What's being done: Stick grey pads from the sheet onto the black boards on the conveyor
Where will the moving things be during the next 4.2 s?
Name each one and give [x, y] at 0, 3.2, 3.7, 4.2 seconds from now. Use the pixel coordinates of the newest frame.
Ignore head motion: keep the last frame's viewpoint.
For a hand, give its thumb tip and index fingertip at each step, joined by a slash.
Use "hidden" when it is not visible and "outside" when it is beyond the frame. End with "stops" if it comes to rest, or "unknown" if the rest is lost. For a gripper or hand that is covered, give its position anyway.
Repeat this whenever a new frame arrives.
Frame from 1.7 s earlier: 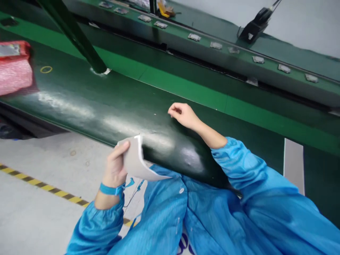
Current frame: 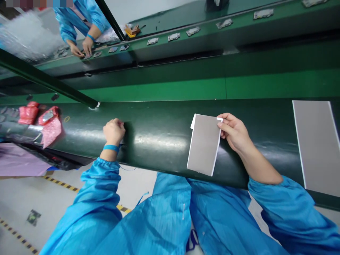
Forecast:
grey pad sheet with white border: [204, 145] [188, 130] [184, 140] [186, 140]
right hand: [216, 124]/[218, 121] [193, 112]/[196, 114] [198, 114]/[198, 115] [201, 117]/[199, 119]

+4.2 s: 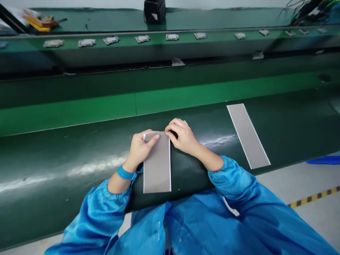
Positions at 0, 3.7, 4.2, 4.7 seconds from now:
grey pad sheet with white border: [157, 162] hidden hidden [144, 158]
right hand: [167, 131]/[166, 134] [152, 120]/[151, 113] [151, 116]/[151, 111] [147, 124]/[146, 118]

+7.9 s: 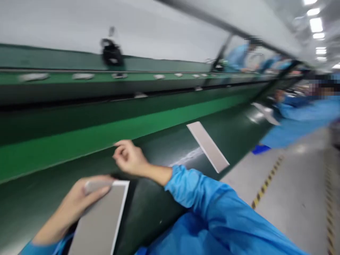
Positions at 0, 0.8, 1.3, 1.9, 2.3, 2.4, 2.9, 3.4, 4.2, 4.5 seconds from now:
grey pad sheet with white border: [100, 218] outside [123, 251] [121, 254] outside outside outside outside outside outside
black circuit board: hidden outside outside outside hidden hidden hidden hidden [37, 159] hidden
left hand: [114, 177]/[113, 182] [136, 204]/[132, 203] [136, 200]/[139, 195] [136, 199]/[135, 195] [135, 201]/[135, 195] [135, 201]/[135, 195] [134, 201]/[133, 197] [132, 198]/[130, 197] [134, 202]/[131, 199] [138, 202]/[137, 197]
right hand: [112, 160]/[113, 147] [7, 179]/[11, 160] outside outside outside outside [10, 169]/outside [21, 166]/[5, 165] [9, 158]/[12, 145] outside

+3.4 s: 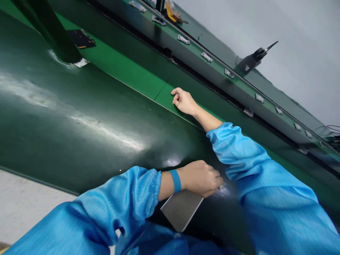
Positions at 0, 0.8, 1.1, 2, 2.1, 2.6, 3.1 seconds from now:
black circuit board: [81, 39] [81, 39] [81, 39] [122, 70] [136, 78] [149, 90] [157, 97]
right hand: [174, 102]/[172, 96] [179, 95]/[183, 89] [154, 86]/[159, 87] [133, 87]/[137, 64] [146, 93]/[149, 71] [144, 87]/[146, 85] [154, 92]/[154, 91]

